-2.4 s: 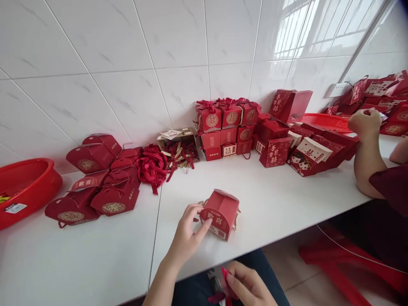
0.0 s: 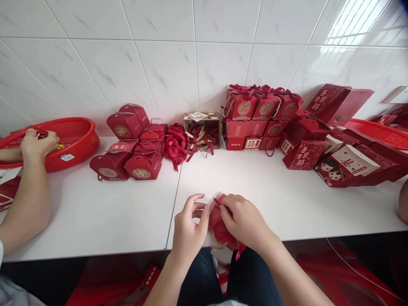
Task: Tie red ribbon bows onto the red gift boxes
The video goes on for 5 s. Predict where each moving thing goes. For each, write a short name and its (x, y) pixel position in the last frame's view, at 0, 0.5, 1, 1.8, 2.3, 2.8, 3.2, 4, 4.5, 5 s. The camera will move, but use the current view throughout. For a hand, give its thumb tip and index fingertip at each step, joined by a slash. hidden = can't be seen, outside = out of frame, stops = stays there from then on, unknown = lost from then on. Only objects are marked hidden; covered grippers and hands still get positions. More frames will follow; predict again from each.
red gift box with gold cord handles: (222, 225) (228, 230) (230, 223) (230, 224) (228, 222) (235, 216) (235, 220) (235, 223) stops
red satin ribbon: (228, 219) (226, 215) (232, 214) (233, 220) (233, 215) (236, 210) (236, 210) (238, 213) (249, 216) (261, 228)
left hand: (210, 205)/(206, 198) (215, 204)/(216, 214) (205, 201)/(204, 200) (208, 214)/(200, 227) (196, 218)/(198, 226) (211, 230)/(216, 216) (201, 222)/(201, 209) (186, 212)/(185, 208) (190, 188)/(197, 176) (214, 183)/(218, 171)
right hand: (225, 206)/(224, 216) (222, 210)/(219, 219) (253, 228)/(249, 225) (257, 217)/(258, 218) (268, 233)/(263, 244) (255, 229)/(247, 219) (264, 225)/(250, 216) (285, 208)/(286, 212) (298, 198)/(293, 196) (298, 193)/(289, 190)

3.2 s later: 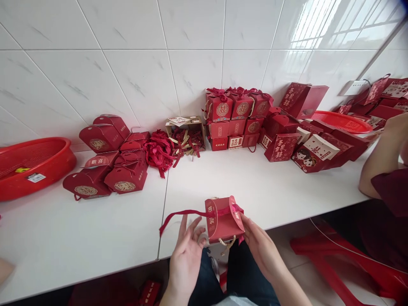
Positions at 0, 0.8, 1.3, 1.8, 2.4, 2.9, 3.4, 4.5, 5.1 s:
red satin ribbon: (222, 212) (223, 211) (228, 213) (233, 221) (255, 212) (254, 211) (229, 202) (224, 214) (224, 217)
left hand: (191, 227)/(190, 214) (175, 219)/(174, 216) (174, 194)/(180, 182) (193, 186)/(197, 174) (211, 175)/(218, 168) (205, 175)/(216, 165) (230, 195)/(212, 157) (172, 223)/(173, 218) (213, 215)/(208, 204)
right hand: (250, 219)/(238, 213) (267, 199)/(268, 203) (273, 188)/(269, 188) (270, 184)/(263, 183) (253, 177)/(243, 184) (255, 173)/(245, 180) (233, 202)/(222, 196) (283, 215)/(282, 208) (228, 230)/(226, 202)

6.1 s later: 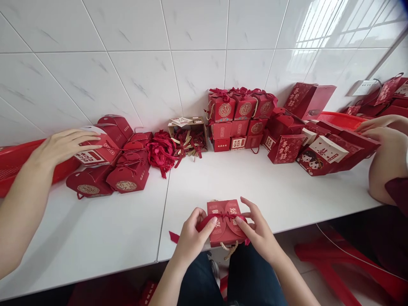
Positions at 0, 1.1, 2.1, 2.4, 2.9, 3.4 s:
red gift box with gold cord handles: (226, 222) (234, 227) (234, 228) (232, 227) (229, 223) (227, 225)
red satin ribbon: (224, 217) (233, 219) (235, 215) (234, 214) (229, 216) (228, 217)
left hand: (216, 217)/(210, 223) (220, 227)/(226, 225) (228, 219)/(244, 220) (229, 215)/(241, 220) (211, 215)/(215, 217) (215, 204)/(209, 213)
right hand: (240, 216)/(239, 199) (255, 211)/(251, 213) (240, 222)/(240, 222) (241, 223)/(243, 222) (249, 218)/(253, 221) (251, 227)/(252, 232)

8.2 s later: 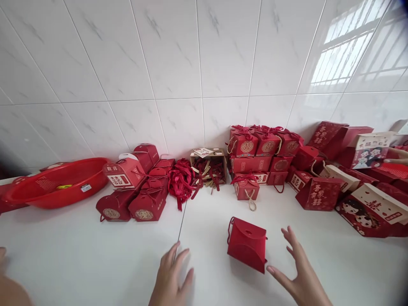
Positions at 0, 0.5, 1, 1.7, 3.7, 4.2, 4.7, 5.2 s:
red gift box with red cord handles: (247, 244) (247, 244) (247, 244) (247, 244) (247, 244) (243, 243) (239, 261) (240, 273)
red satin ribbon: hidden hidden (183, 278) (216, 302) hidden outside (262, 295) outside
red satin ribbon: hidden hidden (194, 240) (194, 268) (181, 260) stops
left hand: (187, 265)/(190, 250) (186, 208)/(190, 206) (188, 280)/(190, 263) (180, 304)/(190, 288) outside (230, 245)/(228, 232) (238, 271)/(236, 283) (247, 303)/outside

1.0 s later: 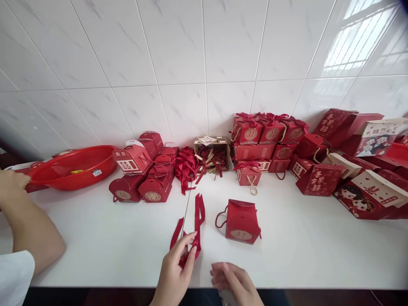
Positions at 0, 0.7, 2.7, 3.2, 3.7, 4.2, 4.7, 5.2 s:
red gift box with red cord handles: (242, 222) (242, 222) (242, 222) (243, 219) (239, 233) (240, 242) stops
red satin ribbon: (190, 247) (219, 263) hidden (261, 280) (259, 258) (259, 267) (261, 271) (260, 271)
red satin ribbon: (199, 217) (199, 239) (187, 232) stops
left hand: (194, 248)/(196, 235) (188, 266)/(195, 255) outside (232, 220)/(229, 211) (238, 241)/(236, 249) (246, 264)/(246, 269) (247, 254)/(249, 259) (247, 252)/(248, 253)

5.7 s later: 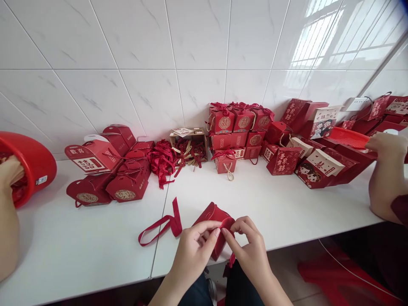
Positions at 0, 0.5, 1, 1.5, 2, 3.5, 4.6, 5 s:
red gift box with red cord handles: (215, 227) (215, 232) (219, 243) (214, 249) (221, 255) (221, 241) stops
red satin ribbon: (231, 251) (227, 250) (232, 229) (223, 238) (209, 236) (227, 235) stops
left hand: (220, 230)/(223, 226) (219, 229)/(218, 230) (205, 224)/(205, 207) (195, 225)/(195, 220) (198, 233)/(199, 227) (198, 232)/(192, 246) (198, 251)/(201, 241) (185, 236)/(190, 226)
right hand: (225, 229)/(231, 239) (229, 232)/(224, 222) (233, 222)/(230, 229) (215, 220)/(222, 239) (209, 225)/(218, 236) (248, 223)/(248, 233) (246, 243)/(245, 270) (257, 234)/(256, 233)

